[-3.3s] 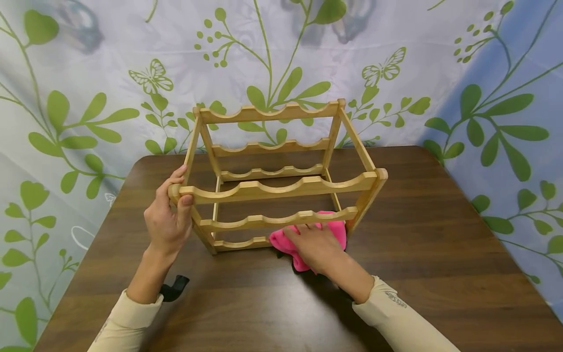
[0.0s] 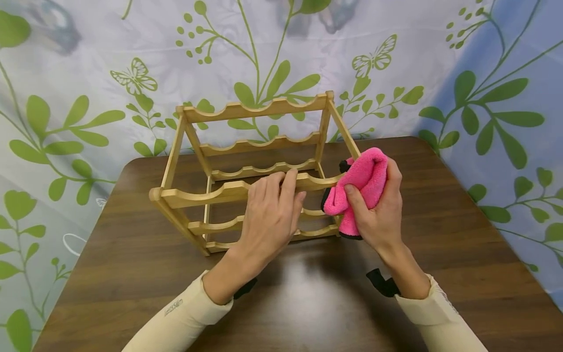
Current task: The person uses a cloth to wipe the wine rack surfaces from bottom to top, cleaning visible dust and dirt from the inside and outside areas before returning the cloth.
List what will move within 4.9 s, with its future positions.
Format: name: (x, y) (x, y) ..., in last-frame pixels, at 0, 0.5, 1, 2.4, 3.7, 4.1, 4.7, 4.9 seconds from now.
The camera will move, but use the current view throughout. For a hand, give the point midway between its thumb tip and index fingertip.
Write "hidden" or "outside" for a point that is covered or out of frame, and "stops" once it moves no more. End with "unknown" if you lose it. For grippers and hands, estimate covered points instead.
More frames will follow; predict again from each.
wooden wine rack: (264, 179) (262, 179) (261, 179) (255, 179) (251, 182) (248, 185) (242, 188) (244, 188)
pink cloth: (357, 188) (356, 194) (351, 212) (339, 234) (401, 178) (373, 183) (333, 189) (332, 178)
left hand: (303, 181) (301, 182) (301, 181) (299, 180) (283, 191) (267, 196) (244, 198) (239, 198)
right hand: (363, 172) (360, 179) (353, 198) (337, 232) (399, 178) unknown

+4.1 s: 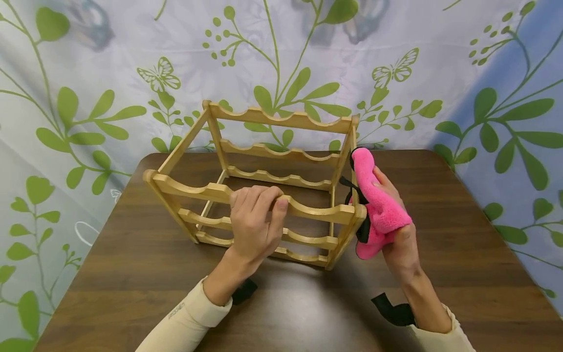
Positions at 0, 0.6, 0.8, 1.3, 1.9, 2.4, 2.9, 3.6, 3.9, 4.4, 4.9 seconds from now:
pink cloth: (394, 191) (354, 194) (353, 184) (361, 177) (364, 182) (327, 211) (330, 212) (309, 271) (311, 274) (320, 264) (333, 257)
left hand: (288, 198) (265, 198) (261, 198) (249, 195) (238, 185) (233, 183) (235, 197) (274, 242) (277, 239) (269, 236) (252, 230)

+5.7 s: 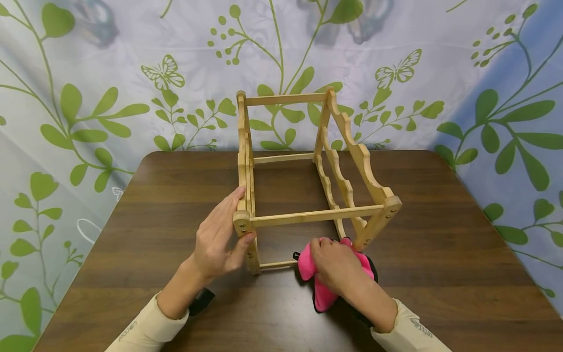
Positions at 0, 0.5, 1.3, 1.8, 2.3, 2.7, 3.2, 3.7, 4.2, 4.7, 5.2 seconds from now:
pink cloth: (334, 272) (320, 276) (282, 271) (311, 157) (316, 120) (311, 115) (290, 118) (261, 122) (265, 121) (304, 116) (309, 142)
right hand: (325, 262) (309, 268) (276, 255) (321, 141) (327, 111) (320, 105) (299, 104) (263, 109) (268, 109) (312, 103) (322, 134)

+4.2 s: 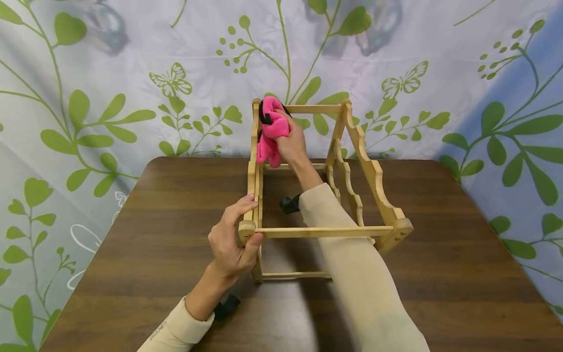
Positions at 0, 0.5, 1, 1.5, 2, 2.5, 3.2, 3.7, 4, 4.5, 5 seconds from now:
pink cloth: (272, 129) (311, 125) (315, 150) (307, 164) (302, 164) (278, 167) (265, 171) (262, 184) (264, 191) (268, 222) (269, 231)
right hand: (276, 117) (320, 112) (328, 143) (315, 158) (306, 160) (274, 168) (261, 173) (260, 178) (263, 177) (256, 217) (252, 218)

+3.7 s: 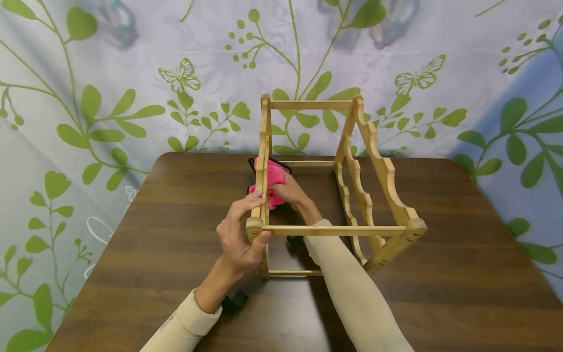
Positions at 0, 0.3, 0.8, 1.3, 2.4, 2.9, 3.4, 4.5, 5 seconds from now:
pink cloth: (269, 182) (271, 188) (275, 220) (276, 229) (291, 192) (280, 157) (271, 154) (271, 186) (275, 215)
right hand: (267, 175) (271, 174) (263, 215) (259, 216) (293, 187) (279, 154) (263, 153) (270, 176) (268, 198)

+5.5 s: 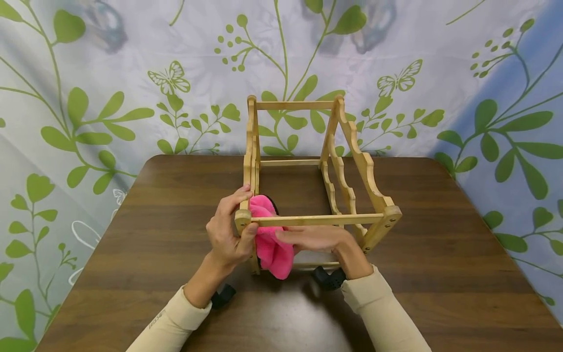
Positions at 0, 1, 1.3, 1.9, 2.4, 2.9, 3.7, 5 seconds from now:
pink cloth: (271, 238) (260, 202) (267, 207) (264, 136) (253, 127) (252, 137) (263, 184) (274, 197)
right hand: (264, 231) (257, 192) (267, 184) (273, 119) (259, 102) (252, 116) (263, 155) (275, 179)

